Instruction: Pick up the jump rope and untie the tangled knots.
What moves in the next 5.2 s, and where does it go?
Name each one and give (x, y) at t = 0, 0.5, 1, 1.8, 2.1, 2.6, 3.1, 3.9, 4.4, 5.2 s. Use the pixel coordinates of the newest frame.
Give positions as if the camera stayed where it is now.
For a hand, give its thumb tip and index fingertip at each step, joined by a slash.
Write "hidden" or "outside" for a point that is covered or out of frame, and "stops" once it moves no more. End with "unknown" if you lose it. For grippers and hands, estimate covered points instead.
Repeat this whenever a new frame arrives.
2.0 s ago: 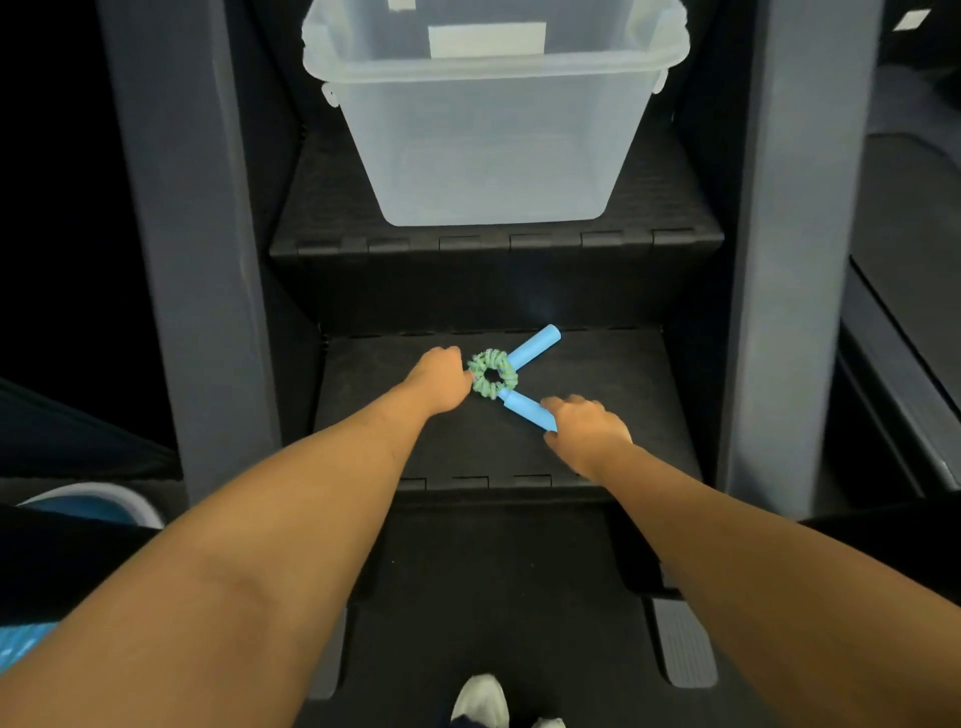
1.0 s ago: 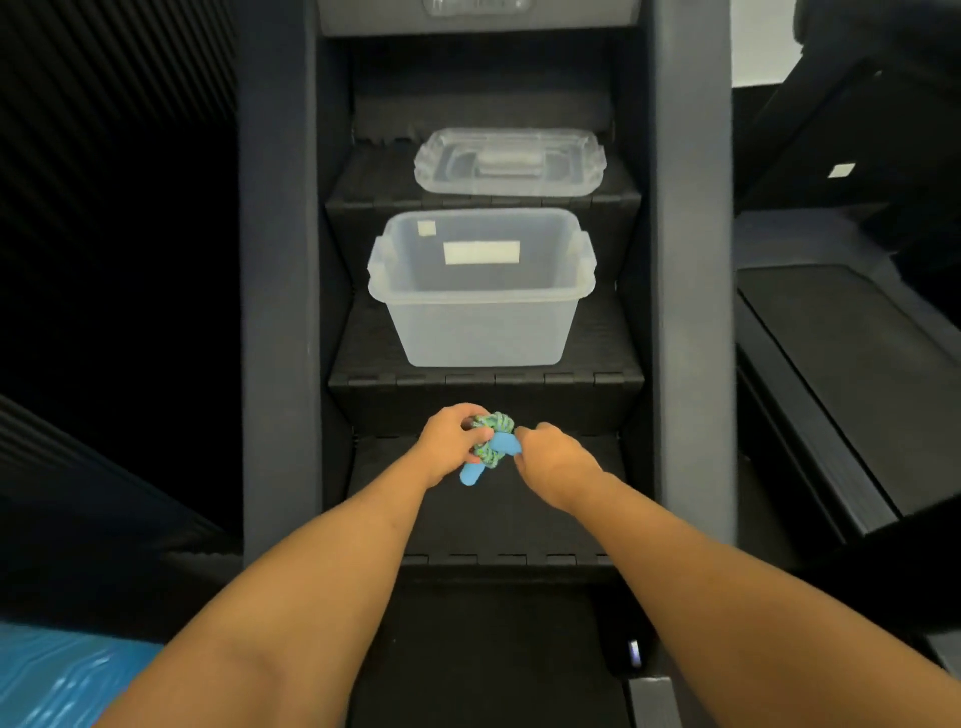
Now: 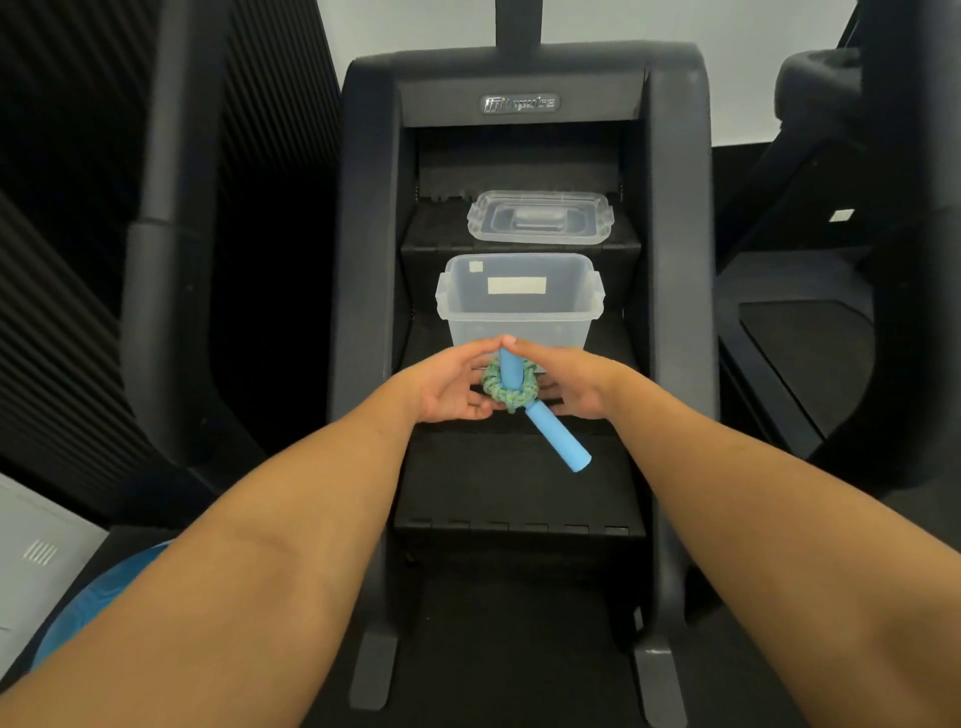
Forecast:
green jump rope with blue handles: (512, 384) (527, 388) (528, 358) (513, 307) (520, 311) (496, 317) (505, 334) (535, 339) (515, 332) (489, 324)
left hand: (507, 343)/(514, 369) (524, 379)/(526, 370) (525, 351)/(526, 339) (500, 291)/(511, 293) (508, 294)/(518, 299) (493, 302)/(482, 294) (510, 314)/(508, 314) (532, 311)/(538, 319) (511, 334)/(514, 321) (487, 311)/(482, 304)
right hand: (501, 344)/(510, 363) (516, 381)/(525, 382) (534, 360)/(531, 351) (524, 372)/(522, 366) (526, 423)/(542, 404) (531, 380)/(535, 384) (534, 334)/(541, 324) (541, 311)/(534, 319) (538, 363)/(544, 390) (549, 397)/(560, 402)

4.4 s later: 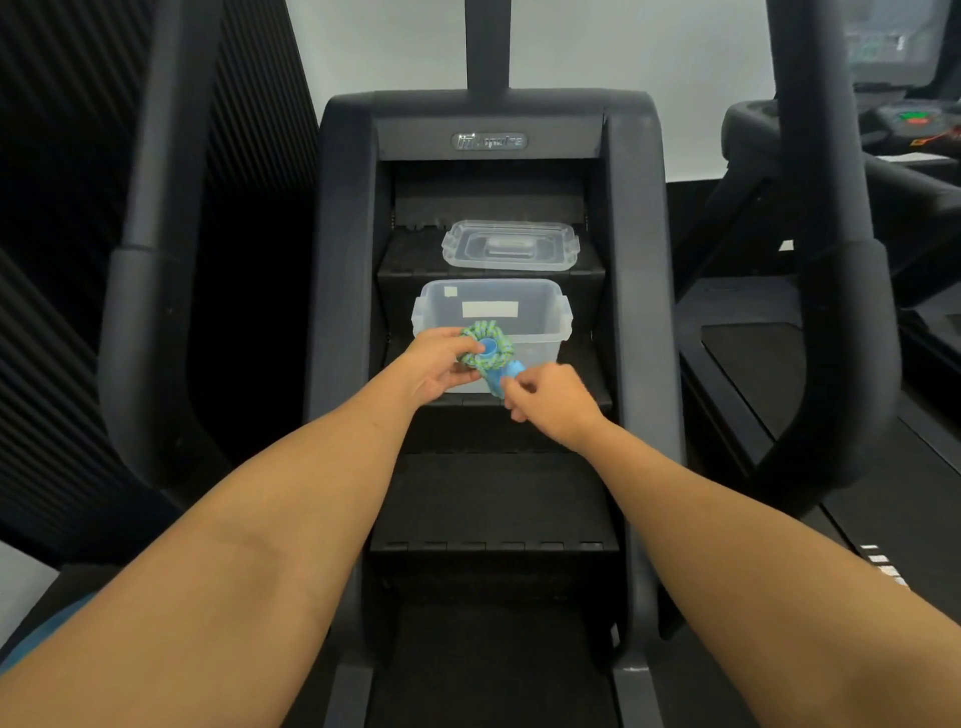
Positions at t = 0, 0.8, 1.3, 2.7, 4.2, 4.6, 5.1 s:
green jump rope with blue handles: (488, 351) (463, 344) (438, 352) (500, 380) (503, 365) stops
left hand: (484, 353)/(487, 341) (461, 332)/(456, 326) (434, 340)/(427, 329) (501, 362)/(503, 357) (508, 361)/(501, 344) (516, 365)/(516, 355) (504, 352)/(506, 353)
right hand: (510, 380)/(516, 405) (521, 413)/(531, 417) (535, 424)/(538, 422) (513, 388)/(532, 357) (534, 412)/(533, 403) (535, 404)/(533, 383) (557, 402)/(552, 382)

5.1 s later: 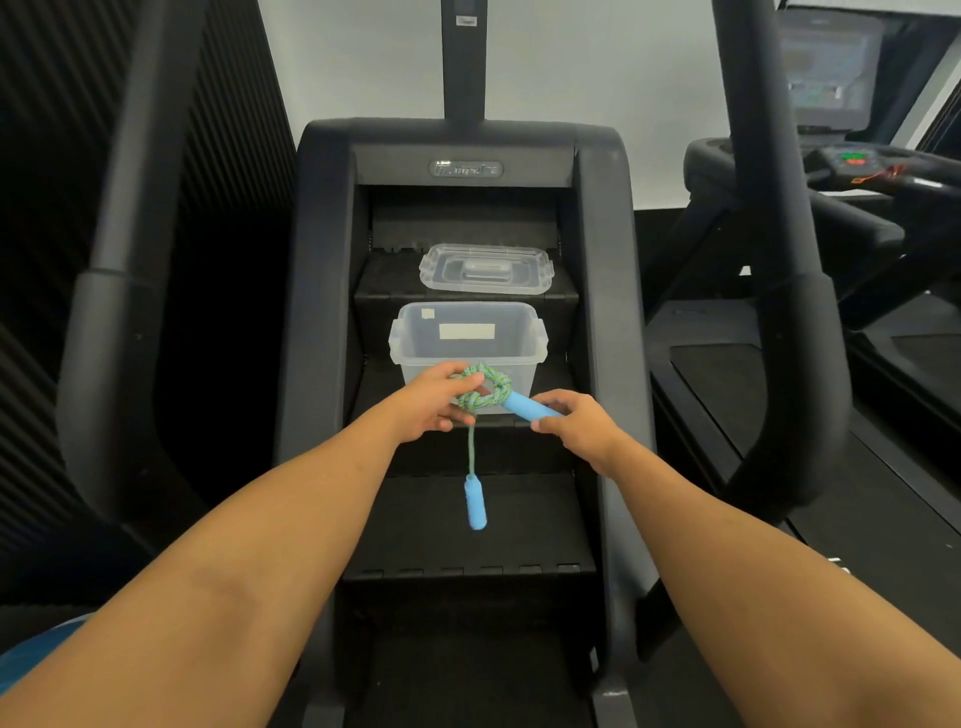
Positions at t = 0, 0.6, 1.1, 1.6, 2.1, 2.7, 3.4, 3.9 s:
green jump rope with blue handles: (486, 393) (508, 394) (520, 387) (514, 396) (506, 399) (503, 382) (513, 368) (507, 398)
left hand: (482, 376)/(483, 377) (496, 361)/(513, 370) (506, 379)/(523, 388) (511, 406)/(517, 393) (498, 399)/(503, 398) (500, 381)/(511, 384) (514, 374)/(520, 382) (501, 409)/(511, 403)
right hand: (534, 425)/(529, 405) (520, 375)/(504, 390) (527, 387)/(526, 384) (517, 362)/(506, 381) (526, 386)/(507, 382) (518, 344)/(535, 353) (536, 326)/(549, 346) (535, 363)/(543, 380)

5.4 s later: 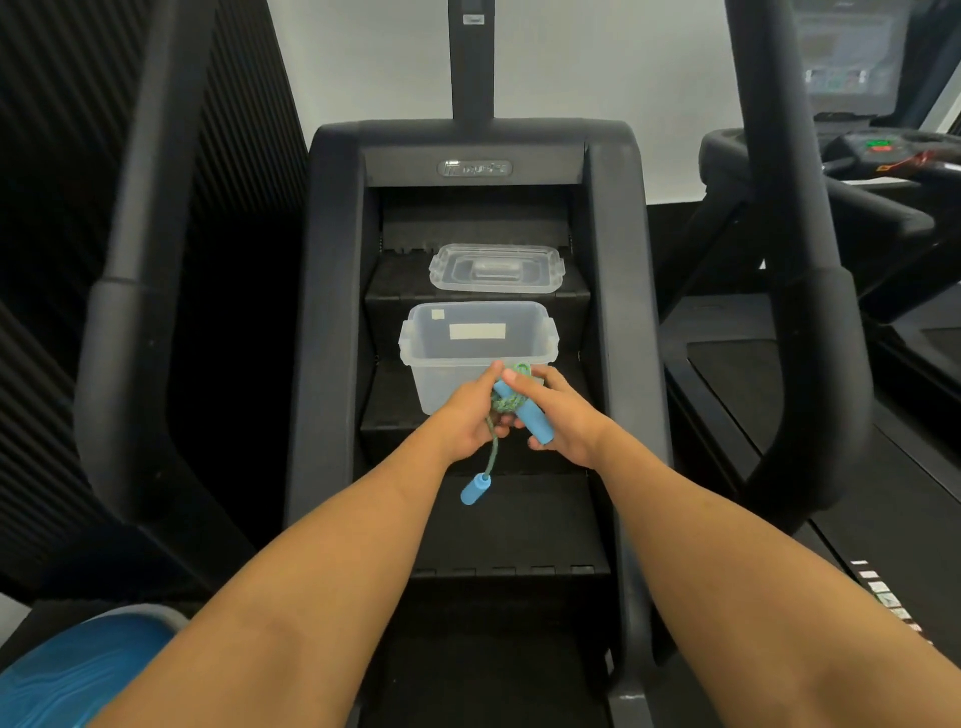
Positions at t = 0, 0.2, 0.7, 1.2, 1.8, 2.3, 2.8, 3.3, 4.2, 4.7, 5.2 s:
green jump rope with blue handles: (510, 396) (516, 384) (505, 382) (494, 363) (454, 323) (466, 349) (470, 353) (484, 352) (464, 338) (449, 358) (467, 373)
left hand: (498, 362)/(524, 387) (511, 380)/(528, 394) (490, 356)/(497, 377) (486, 352)/(491, 352) (457, 317)/(459, 314) (464, 339)/(470, 341) (465, 340)/(474, 344) (474, 339)/(486, 351) (457, 307)/(472, 333) (450, 330)/(454, 341) (466, 362)/(470, 357)
right hand: (503, 377)/(514, 375) (488, 394)/(518, 341) (506, 348)/(505, 338) (569, 380)/(573, 394) (540, 439)/(547, 451) (614, 327)/(603, 339) (510, 350)/(518, 352) (538, 322)/(533, 327) (527, 438)/(532, 415) (550, 402)/(552, 393) (550, 341)/(544, 345)

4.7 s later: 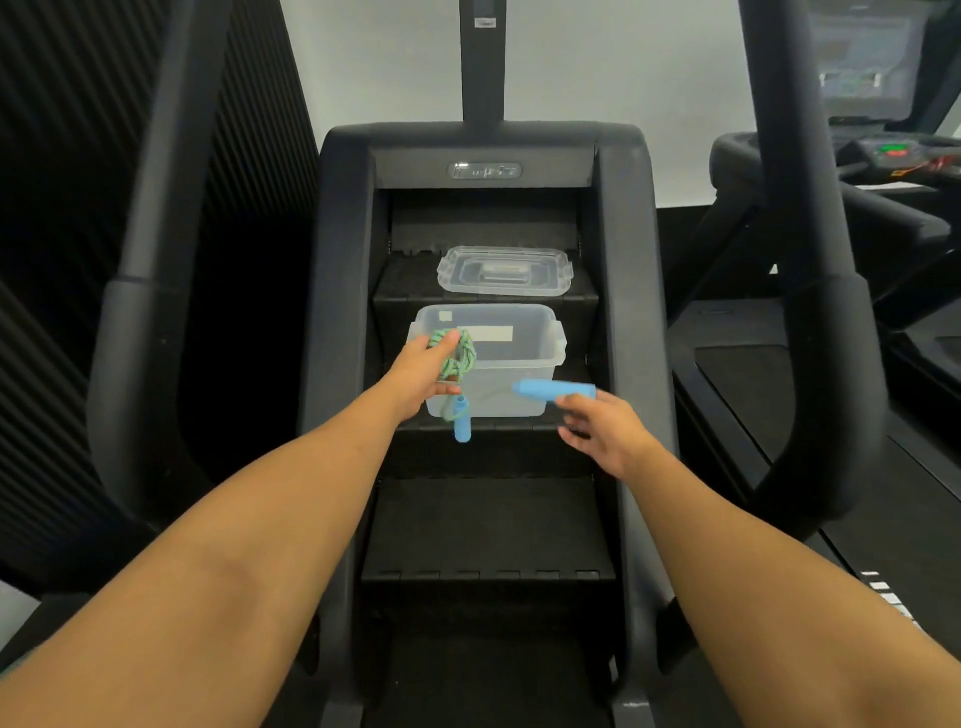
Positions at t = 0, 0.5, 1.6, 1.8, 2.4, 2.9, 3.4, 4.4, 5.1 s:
green jump rope with blue handles: (456, 360) (474, 375) (486, 385) (501, 383) (499, 350) (473, 335) (507, 347) (501, 378) (504, 387)
left hand: (458, 332)/(461, 343) (474, 365)/(477, 360) (487, 369)/(495, 367) (500, 363)/(509, 365) (490, 338)/(499, 336) (472, 321)/(470, 317) (498, 335)/(505, 336) (498, 359)/(507, 366) (500, 371)/(513, 367)
right hand: (557, 406)/(559, 396) (558, 344)/(552, 349) (498, 356)/(511, 351) (505, 370)/(516, 368) (497, 405)/(503, 394) (578, 558)/(597, 535) (538, 426)/(547, 387) (561, 397)/(549, 386) (559, 404)/(535, 397)

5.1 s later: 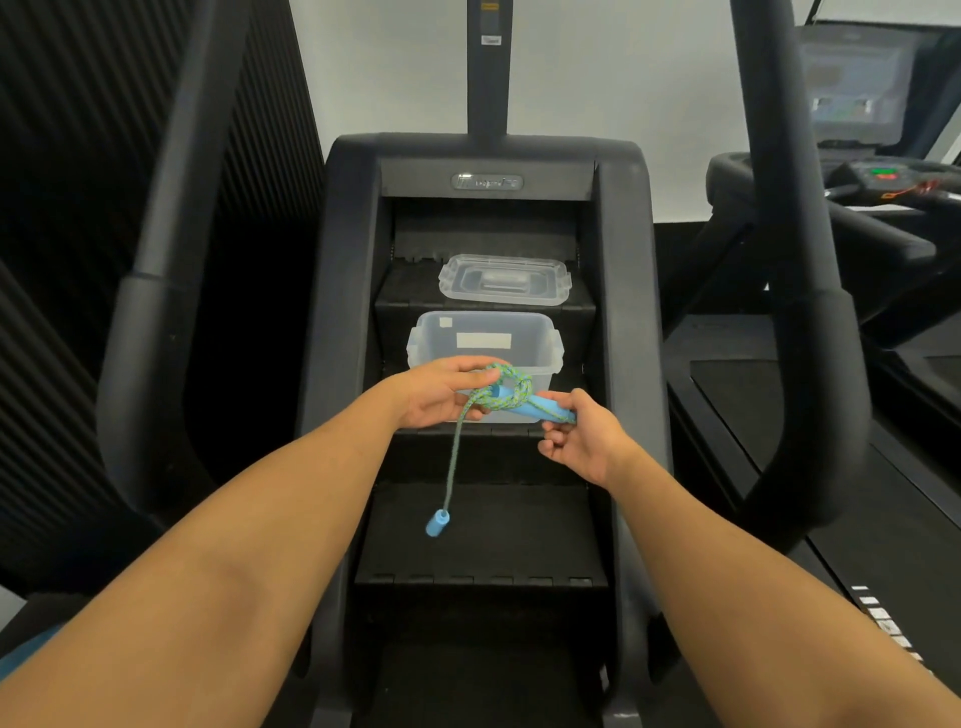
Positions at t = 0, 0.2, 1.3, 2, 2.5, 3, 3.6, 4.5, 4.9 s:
green jump rope with blue handles: (503, 390) (502, 392) (495, 404) (512, 402) (516, 401) (512, 393) (510, 370) (522, 388) (519, 378)
left hand: (500, 375)/(512, 371) (497, 379)/(511, 371) (502, 415)/(512, 388) (512, 375)/(520, 374) (511, 380)/(520, 382) (502, 386)/(509, 382) (499, 361)/(506, 354) (506, 341)/(525, 361) (503, 382)/(509, 381)
right hand: (557, 409)/(533, 402) (557, 412)/(535, 403) (495, 373)/(500, 359) (521, 370)/(528, 420) (508, 416)/(517, 363) (555, 323)/(544, 324) (578, 376)/(571, 378) (514, 374)/(514, 345) (530, 310)/(529, 307)

